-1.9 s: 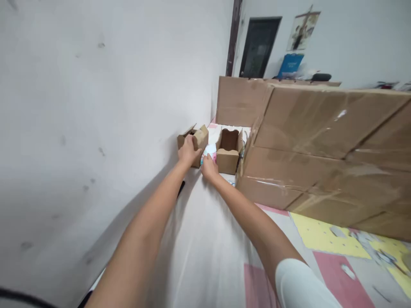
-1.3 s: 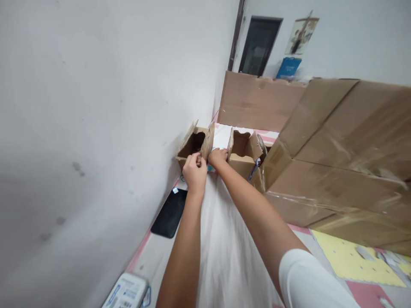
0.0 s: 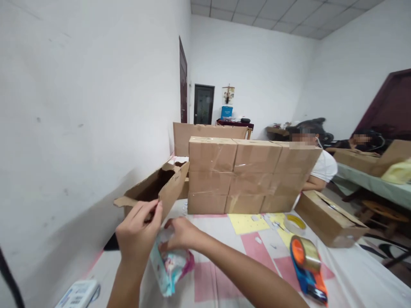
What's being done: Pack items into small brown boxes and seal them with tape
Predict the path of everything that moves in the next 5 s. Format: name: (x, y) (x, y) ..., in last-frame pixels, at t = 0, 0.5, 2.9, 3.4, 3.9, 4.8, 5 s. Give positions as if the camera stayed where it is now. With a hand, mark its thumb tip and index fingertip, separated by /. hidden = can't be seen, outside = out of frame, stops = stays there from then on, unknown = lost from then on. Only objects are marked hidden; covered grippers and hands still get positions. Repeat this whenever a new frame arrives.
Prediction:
small brown cardboard box: (156, 193) (211, 279) (220, 284) (219, 285) (228, 300) outside outside
pink, white and blue soft pack: (171, 261) (261, 262) (245, 230) (220, 256) (220, 269) stops
left hand: (159, 206)/(162, 203) (182, 294)/(185, 299) outside/(211, 287) outside/(196, 304) (195, 307)/(195, 277) outside/(212, 287) outside/(212, 292)
right hand: (160, 254)/(163, 231) (273, 276)/(257, 255) (226, 304)/(228, 229) (218, 298)/(203, 260) (236, 258)/(229, 248) (286, 269)/(274, 265) (280, 262)/(270, 259)

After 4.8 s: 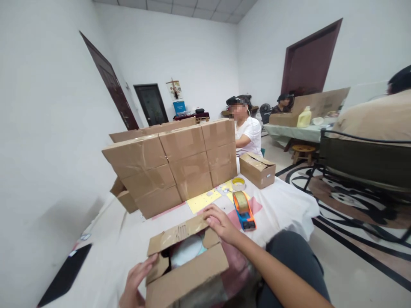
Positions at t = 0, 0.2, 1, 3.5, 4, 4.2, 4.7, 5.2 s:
small brown cardboard box: (186, 265) (185, 260) (188, 254) (184, 243) stops
orange and blue tape dispenser: (243, 210) (243, 210) (245, 210) (244, 207) (249, 199) (244, 202) (253, 200) (241, 205)
left hand: (138, 303)/(151, 267) outside/(146, 270) (181, 265)/(175, 250) (244, 214)/(244, 216) (255, 230)/(255, 241) (256, 239)/(256, 249) (210, 289)/(208, 296) (185, 267)/(180, 262)
right hand: (207, 219)/(202, 220) (206, 216)/(201, 218) (242, 190)/(241, 194) (254, 188)/(244, 194) (261, 181)/(252, 188) (254, 183)/(245, 190) (260, 181)/(255, 189) (224, 210)/(221, 210)

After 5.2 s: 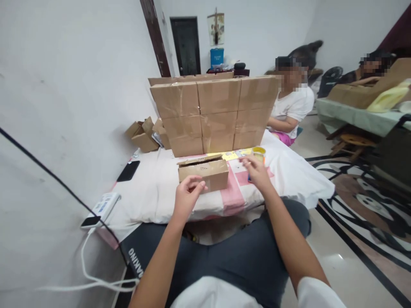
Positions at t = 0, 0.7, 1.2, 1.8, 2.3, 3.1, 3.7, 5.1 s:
small brown cardboard box: (204, 173) (202, 175) (203, 175) (203, 173) (203, 171) (198, 174) (199, 175) (195, 177)
small white label sticker: hidden hidden hidden hidden hidden (234, 158) (226, 172) hidden
left hand: (206, 181)/(202, 180) (199, 179)/(194, 160) (199, 181)/(204, 171) (204, 181)/(209, 169) (204, 178)/(208, 164) (200, 177)/(201, 167) (199, 174)/(199, 169) (216, 189)/(205, 179)
right hand: (243, 159)/(239, 161) (201, 160)/(202, 163) (203, 160)/(212, 153) (248, 148)/(246, 148) (245, 153)/(243, 152) (234, 156)/(234, 153) (223, 175)/(222, 171) (217, 185)/(221, 181)

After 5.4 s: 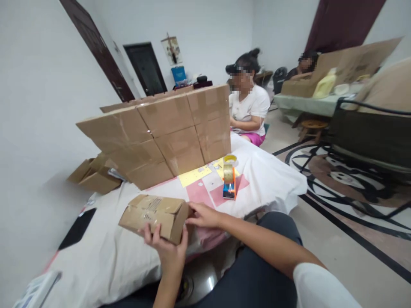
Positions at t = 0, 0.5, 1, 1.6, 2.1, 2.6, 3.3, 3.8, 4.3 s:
small brown cardboard box: (155, 218) (251, 153) (260, 153) (248, 142) stops
small brown cardboard box: (95, 175) (95, 175) (95, 175) (95, 175) (95, 175) (91, 172) (76, 177) (118, 193) (171, 213)
white and yellow pouch: (116, 174) (116, 174) (116, 174) (116, 174) (116, 174) (110, 166) (99, 181) (181, 172) (177, 166)
left hand: (185, 225)/(161, 222) (267, 180)/(262, 163) (269, 166)/(264, 153) (225, 163)/(227, 161) (101, 189)/(102, 181) (112, 182)/(84, 188) (60, 196)/(71, 196) unknown
right hand: (185, 224)/(183, 213) (271, 175)/(273, 163) (272, 165)/(273, 160) (279, 161)/(267, 174) (171, 179)/(180, 184) (112, 177)/(113, 168) (99, 181)/(97, 178) (192, 166)/(193, 168) (202, 162)/(200, 163)

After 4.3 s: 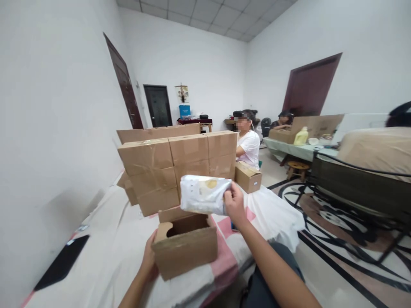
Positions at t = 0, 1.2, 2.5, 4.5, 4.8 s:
orange and blue tape dispenser: (234, 226) (234, 226) (234, 226) (236, 214) (230, 217)
white and yellow pouch: (205, 194) (179, 209) (179, 237) hidden hidden
left hand: (166, 233)/(171, 232) (138, 256)/(148, 251) (154, 246)/(160, 241) (167, 257)/(170, 241) (166, 255)/(169, 239)
right hand: (227, 192)/(225, 193) (200, 199)/(193, 199) (198, 217)/(191, 206) (235, 199)/(233, 203) unknown

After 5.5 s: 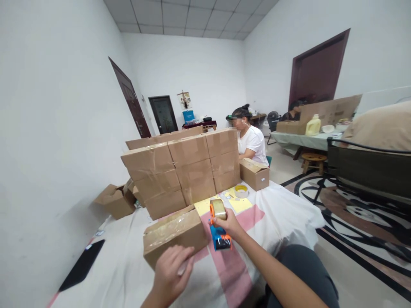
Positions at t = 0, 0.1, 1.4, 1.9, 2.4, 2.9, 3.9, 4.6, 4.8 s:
orange and blue tape dispenser: (219, 224) (218, 227) (228, 225) (231, 230) (234, 215) (232, 217) (192, 226) stops
left hand: (188, 259)/(193, 249) (210, 247)/(209, 236) (231, 252)/(233, 259) (239, 261)/(242, 268) (210, 271)/(215, 267) (180, 233)/(176, 224) (178, 237)/(172, 215) (176, 243)/(186, 226) (175, 244)/(186, 224)
right hand: (211, 219)/(213, 216) (214, 215)/(214, 218) (230, 198)/(226, 203) (229, 199)/(225, 207) (234, 190)/(233, 197) (231, 194)/(230, 204) (184, 209)/(187, 211) (191, 202)/(195, 197) (207, 203)/(208, 203)

